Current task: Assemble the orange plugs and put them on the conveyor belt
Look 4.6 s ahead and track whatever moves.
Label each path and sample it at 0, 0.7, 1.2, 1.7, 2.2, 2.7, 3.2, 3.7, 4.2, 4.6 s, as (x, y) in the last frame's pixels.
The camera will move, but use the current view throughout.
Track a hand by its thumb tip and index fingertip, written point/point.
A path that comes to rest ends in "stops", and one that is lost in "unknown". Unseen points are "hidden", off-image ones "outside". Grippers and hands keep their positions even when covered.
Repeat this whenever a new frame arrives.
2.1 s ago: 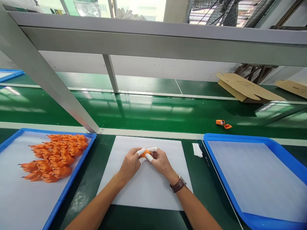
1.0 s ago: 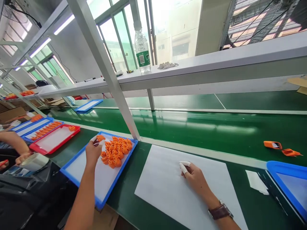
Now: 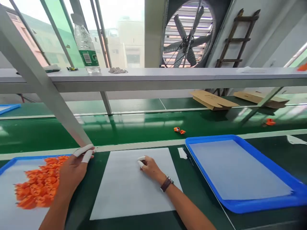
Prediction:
orange plug: (179, 130) (166, 130) (123, 166) (127, 158) (136, 150) (142, 149) (140, 147) (139, 147) (135, 149) (135, 150)
left hand: (91, 153)/(90, 147) (135, 168)/(141, 166) (138, 159)/(143, 162) (135, 163)/(137, 160) (137, 162)/(138, 160) (139, 167)/(141, 159) (138, 166)/(142, 160) (138, 166)/(140, 157) stops
right hand: (140, 162)/(137, 162) (169, 132)/(171, 129) (146, 161)/(138, 157) (140, 161)/(141, 157) (142, 165)/(140, 162) (144, 164)/(142, 160) (143, 164)/(141, 163) (144, 165)/(141, 160) (144, 165)/(141, 163) (146, 159)/(148, 156)

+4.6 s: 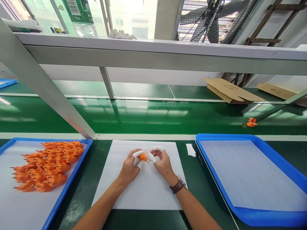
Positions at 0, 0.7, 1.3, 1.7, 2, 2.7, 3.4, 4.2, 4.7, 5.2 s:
orange plug: (143, 157) (143, 156) (144, 155) (144, 155) (147, 158) (146, 159) (141, 157) (71, 166) (6, 175) hidden
right hand: (150, 154)/(153, 150) (159, 148)/(160, 138) (152, 153)/(148, 150) (153, 153)/(148, 155) (152, 155)/(147, 156) (151, 156)/(146, 154) (150, 157)/(149, 153) (149, 160)/(147, 155) (150, 159)/(146, 154) (154, 152)/(152, 151)

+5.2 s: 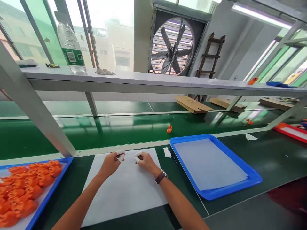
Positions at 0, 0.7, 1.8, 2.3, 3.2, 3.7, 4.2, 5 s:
orange plug: (169, 129) hidden (116, 158) (117, 157) (116, 160) (117, 159) (117, 159) (112, 153)
left hand: (122, 157)/(124, 154) (128, 164)/(131, 166) (121, 163)/(124, 159) (123, 166)/(124, 160) (123, 172)/(125, 165) (124, 173)/(124, 163) (123, 172)/(125, 165) (114, 160)/(119, 161)

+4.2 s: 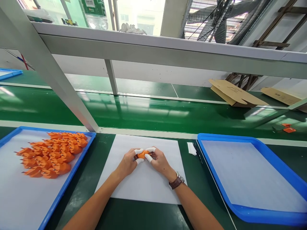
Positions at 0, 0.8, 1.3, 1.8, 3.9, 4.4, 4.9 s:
orange plug: (143, 154) (135, 145) (92, 138) hidden hidden hidden hidden
left hand: (142, 158)/(144, 152) (134, 146)/(138, 146) (92, 143)/(90, 136) unknown
right hand: (147, 156)/(145, 152) (150, 149)/(147, 153) (147, 157)/(144, 156) (146, 159)/(142, 156) unknown

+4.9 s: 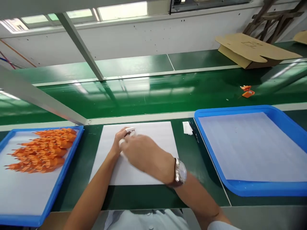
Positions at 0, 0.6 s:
right hand: (131, 142)/(127, 144) (136, 126)/(134, 125)

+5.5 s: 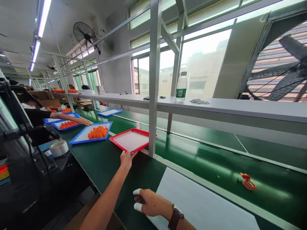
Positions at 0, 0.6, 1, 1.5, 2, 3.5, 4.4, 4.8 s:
orange plug: (248, 182) (248, 182) (248, 182) (248, 182) (248, 182) (208, 181) (213, 183) (206, 176)
red tray with white liner: (132, 140) (116, 161) (119, 159) (126, 158) stops
left hand: (130, 150)/(128, 151) (118, 188)/(114, 183) (132, 182)/(132, 178) (143, 176)/(140, 169) (213, 172)/(208, 164) (198, 197)/(199, 190) (202, 202)/(204, 193) (195, 189)/(192, 181)
right hand: (138, 209)/(132, 196) (195, 204)/(188, 196) (204, 207)/(196, 198) (205, 207)/(198, 198) (209, 198)/(203, 194) (206, 201)/(203, 195) (207, 198)/(205, 200) (218, 193)/(209, 197)

